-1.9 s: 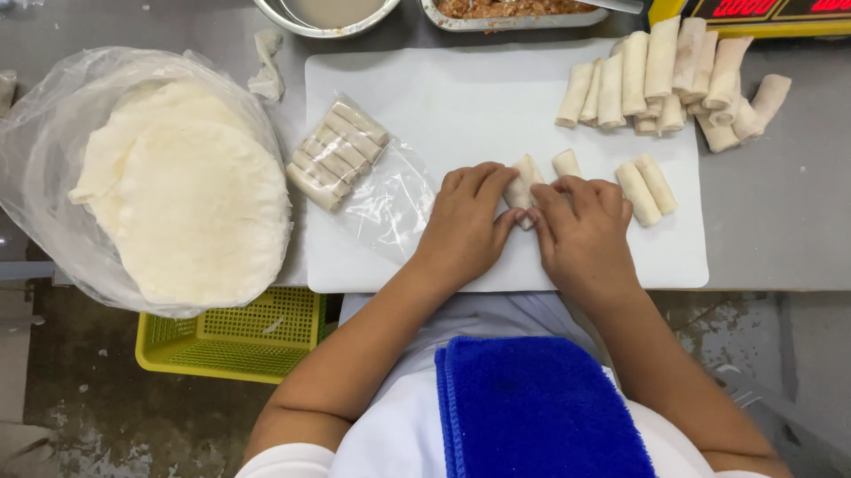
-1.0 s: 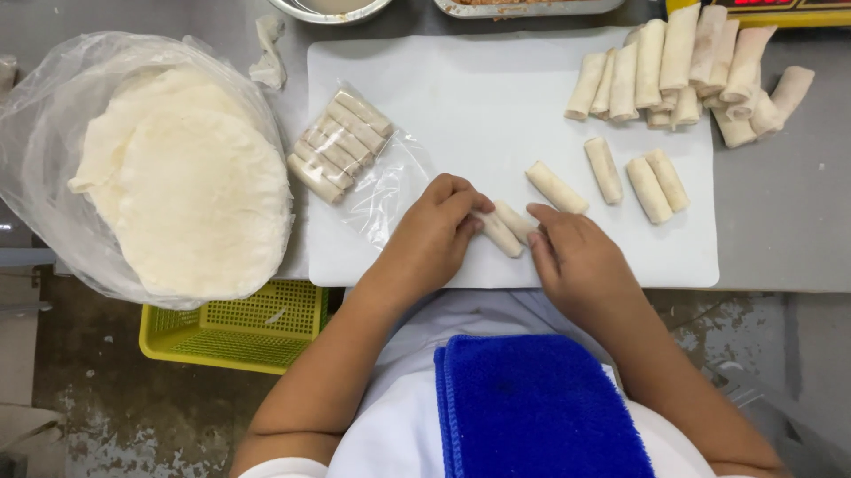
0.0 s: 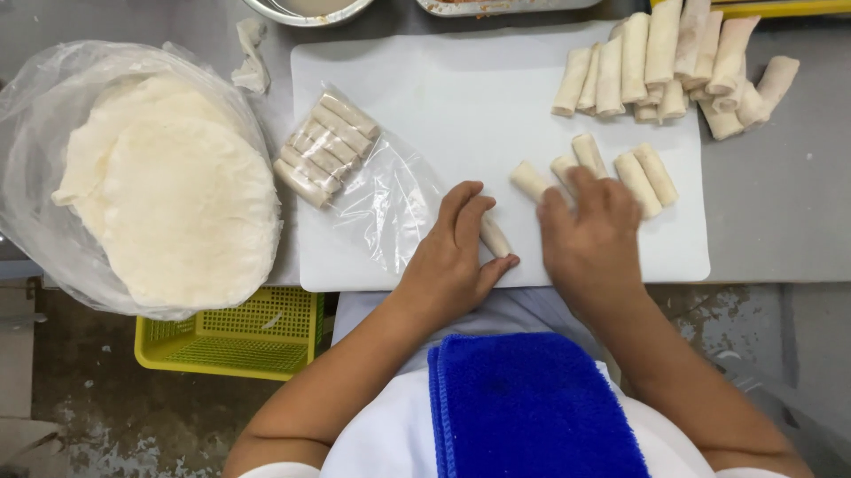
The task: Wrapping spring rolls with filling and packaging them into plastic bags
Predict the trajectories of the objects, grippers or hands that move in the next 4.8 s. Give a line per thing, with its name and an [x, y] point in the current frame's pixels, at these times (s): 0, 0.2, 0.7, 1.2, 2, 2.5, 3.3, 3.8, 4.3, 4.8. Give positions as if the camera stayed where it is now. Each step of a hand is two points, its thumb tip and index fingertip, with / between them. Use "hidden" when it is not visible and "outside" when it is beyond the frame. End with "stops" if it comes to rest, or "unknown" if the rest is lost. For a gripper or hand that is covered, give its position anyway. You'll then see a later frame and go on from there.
spring roll: [568, 177] [577, 184] [577, 184] [541, 198] [513, 218] [521, 223] [523, 233] [538, 224] hidden hidden
spring roll: [535, 186] [514, 206] [501, 212] [516, 220] [501, 244] [509, 240] hidden hidden hidden hidden
spring roll: [590, 159] [590, 159] [590, 159] [590, 159] [531, 207] [537, 199] [536, 216] [551, 209] [540, 223] [539, 221]
spring roll: [638, 185] [638, 185] [638, 185] [638, 185] [638, 185] [638, 185] [586, 187] [575, 182] [550, 208] [549, 207]
spring roll: [656, 174] [656, 174] [656, 174] [656, 174] [656, 174] [656, 174] [604, 177] [581, 185] [559, 193] [559, 196]
left hand: [517, 254]/[489, 200] [514, 255]/[487, 192] [516, 256]/[502, 196] [537, 246]/[510, 186] [521, 259]/[508, 187] [535, 246]/[514, 179] [548, 238]/[522, 175] [565, 240]/[535, 177] stops
right hand: [543, 206]/[549, 192] [518, 227]/[523, 208] [526, 244]/[508, 226] [547, 214]/[553, 204] [519, 245]/[517, 223] [542, 226]/[543, 216] [594, 214]/[602, 192] [574, 200]/[588, 177] [571, 200]/[572, 187] [577, 200]/[569, 183]

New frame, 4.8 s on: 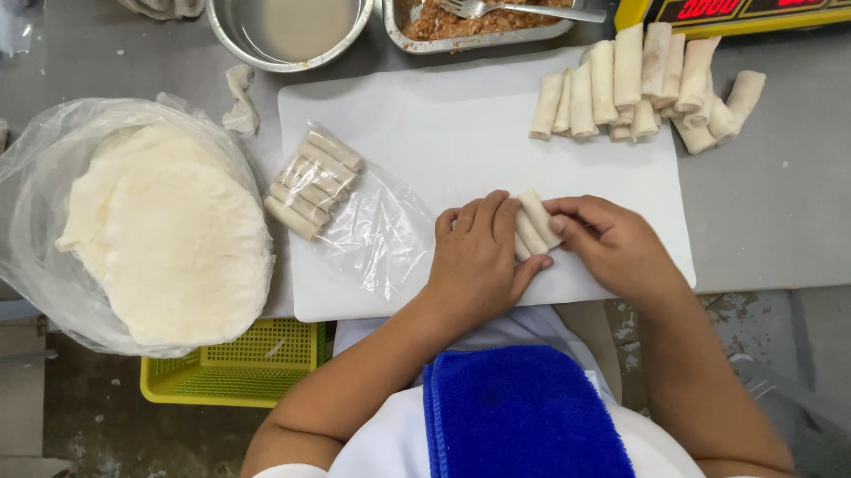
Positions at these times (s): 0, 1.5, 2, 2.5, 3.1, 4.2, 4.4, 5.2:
clear plastic bag of spring rolls: [335, 198] [335, 198] [340, 191] [329, 157] [316, 167] [322, 170] [327, 166] [334, 188]
spring roll: hidden [485, 270] [525, 243] [503, 239] [470, 272] hidden hidden hidden
spring roll: hidden [496, 237] [530, 214] [512, 209] [473, 243] hidden hidden hidden
spring roll: hidden [494, 253] [528, 228] [507, 224] [472, 258] hidden hidden hidden
spring roll: [520, 247] [489, 221] [532, 200] [514, 193] [471, 229] hidden hidden hidden
spring roll: [529, 232] [484, 206] [529, 186] [512, 180] [462, 217] hidden hidden hidden
spring roll: [540, 219] [479, 188] [530, 173] [511, 165] [461, 204] hidden hidden hidden
left hand: [548, 258]/[514, 205] [467, 221]/[461, 165] [350, 202]/[348, 170] [352, 187]/[328, 151] [356, 236]/[370, 230] [345, 268]/[335, 254] [351, 270]/[340, 251] [342, 292]/[347, 263]
right hand: [557, 222]/[550, 206] [485, 266]/[487, 178] [508, 256]/[527, 174] [497, 259]/[516, 156] [468, 291]/[461, 208] [368, 307]/[355, 260] [361, 278]/[362, 247] [403, 258]/[404, 222]

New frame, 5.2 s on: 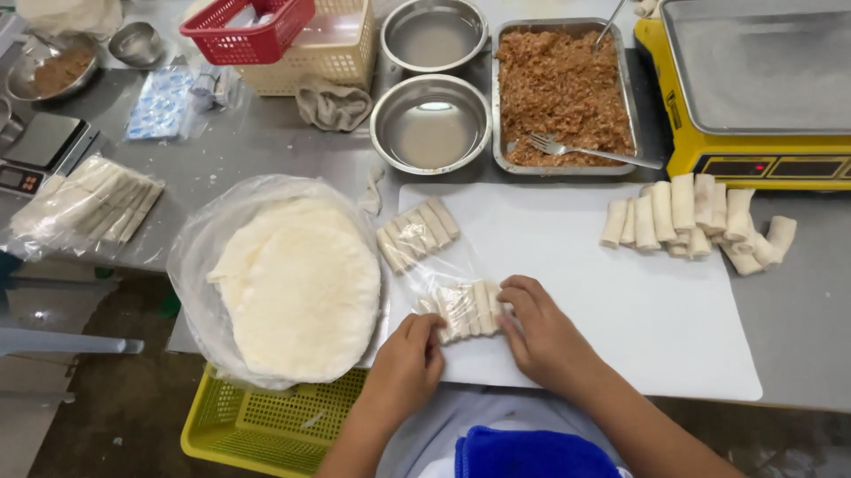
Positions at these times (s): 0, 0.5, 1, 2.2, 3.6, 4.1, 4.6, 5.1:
clear plastic bag of spring rolls: [433, 263] [436, 266] [436, 269] [438, 272] [441, 260] [469, 286] [461, 291] [461, 290]
left hand: [438, 348]/[446, 323] [491, 318]/[485, 301] [469, 305]/[434, 263] [443, 346]/[434, 338] [497, 295]/[477, 274] [483, 364]/[487, 349] [482, 370]/[491, 362] [492, 370]/[497, 368]
right hand: [496, 324]/[500, 294] [508, 297]/[510, 302] [492, 317]/[487, 305] [458, 346]/[459, 293] [508, 316]/[497, 289] [539, 333]/[533, 302] [485, 363]/[482, 303] [485, 344]/[487, 292]

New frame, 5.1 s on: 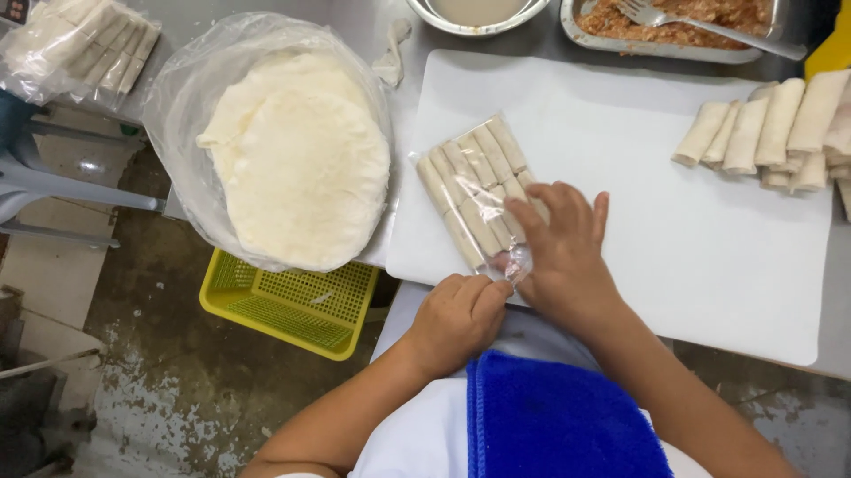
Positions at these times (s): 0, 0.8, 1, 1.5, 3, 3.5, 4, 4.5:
left hand: [499, 289]/[505, 288] [491, 215]/[491, 205] [488, 205]/[485, 198] [502, 201]/[500, 196] [503, 303]/[509, 290] [543, 227]/[531, 216] [552, 285]/[568, 205] [503, 335]/[502, 295]
right hand: [497, 259]/[511, 201] [534, 239]/[558, 182] [549, 243]/[568, 187] [565, 237]/[570, 225] [522, 252]/[545, 199] [544, 240]/[572, 191] [565, 245]/[581, 207] [561, 241]/[583, 190]

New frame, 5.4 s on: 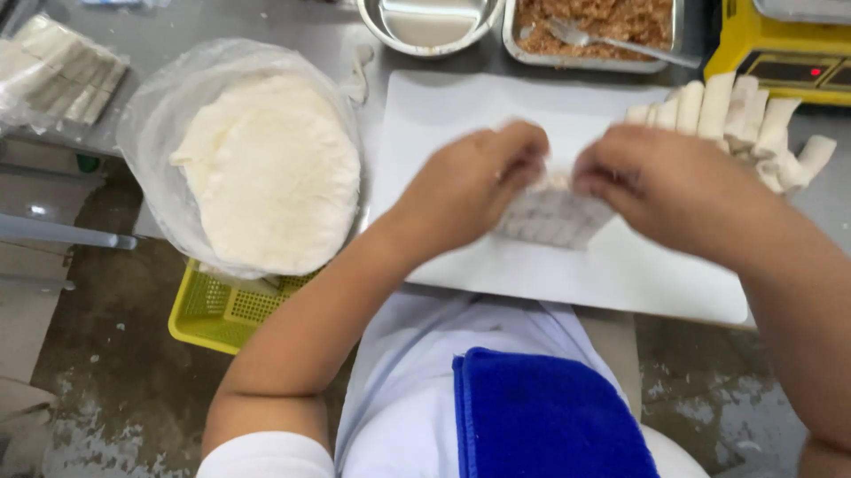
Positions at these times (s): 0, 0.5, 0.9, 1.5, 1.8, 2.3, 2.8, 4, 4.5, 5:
clear plastic bag of spring rolls: [552, 210] [480, 185] [156, 358] [306, 273] hidden hidden hidden hidden hidden hidden
thin stack of round spring roll wrappers: [274, 177] [274, 177] [274, 177] [274, 177] [274, 177] [274, 177] [272, 164] [235, 148] stops
empty clear plastic bag: hidden hidden hidden hidden hidden hidden hidden hidden outside [540, 252]
left hand: [533, 181]/[544, 156] [452, 177]/[456, 181] [128, 357]/[132, 352] [265, 253]/[268, 251] [233, 245]/[247, 244] [302, 175]/[279, 130] [240, 190]/[249, 153] outside outside [519, 269]/[514, 231]
right hand: [591, 191]/[591, 189] [527, 142]/[517, 97] [458, 271]/[450, 262] [470, 265]/[466, 263] [465, 274]/[461, 271] [500, 279]/[492, 268] [514, 278]/[508, 269] [561, 280]/[564, 273] [556, 259]/[556, 250] [587, 234]/[586, 239]

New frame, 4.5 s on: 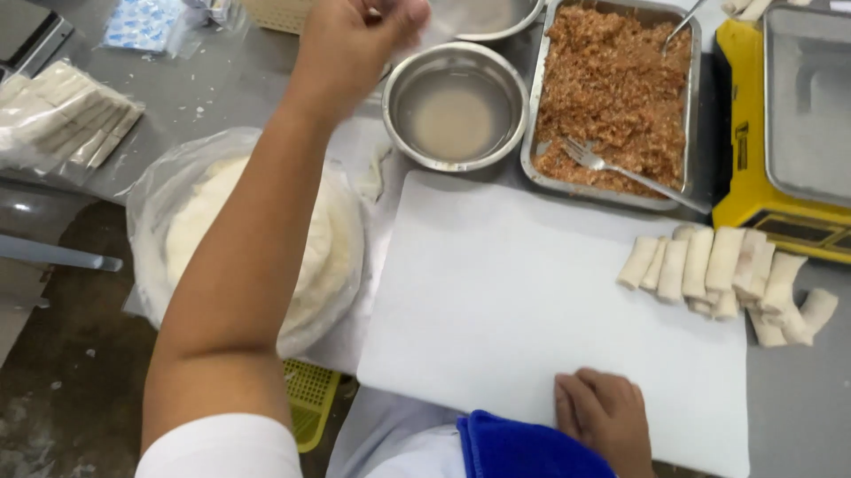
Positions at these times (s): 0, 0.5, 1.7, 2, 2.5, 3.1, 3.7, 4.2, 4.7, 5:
empty clear plastic bag: [439, 21] [548, 407] [457, 262] [467, 266] stops
bunch of three spring rolls: hidden hidden [718, 273] [681, 351] [736, 360] [716, 366] stops
spring roll: [637, 262] [637, 262] [637, 262] [645, 258] [594, 307] [574, 343] [557, 342] [543, 348] [548, 369] [554, 364]
spring roll: hidden [659, 269] [659, 269] [659, 269] [609, 316] [617, 353] [609, 360] [660, 319] stops
spring roll: hidden hidden hidden hidden [634, 298] [591, 306] [591, 306] [591, 306] [582, 354] [582, 365]
left hand: [438, 39]/[423, 57] [528, 448]/[523, 395] [512, 276]/[540, 256] [648, 263]/[650, 228] [636, 313]/[631, 276] [615, 354]/[617, 316] [558, 334]/[580, 310] [548, 338]/[554, 317] [544, 345]/[541, 335] [551, 354]/[549, 332]
right hand: [559, 390]/[560, 381] [601, 416]/[598, 414] [664, 282]/[679, 244] [660, 340]/[707, 300] [657, 361]/[667, 335] [600, 360]/[621, 343] [614, 373]/[621, 349] [650, 329]/[665, 325] [575, 373]/[580, 343] [576, 386]/[577, 361]

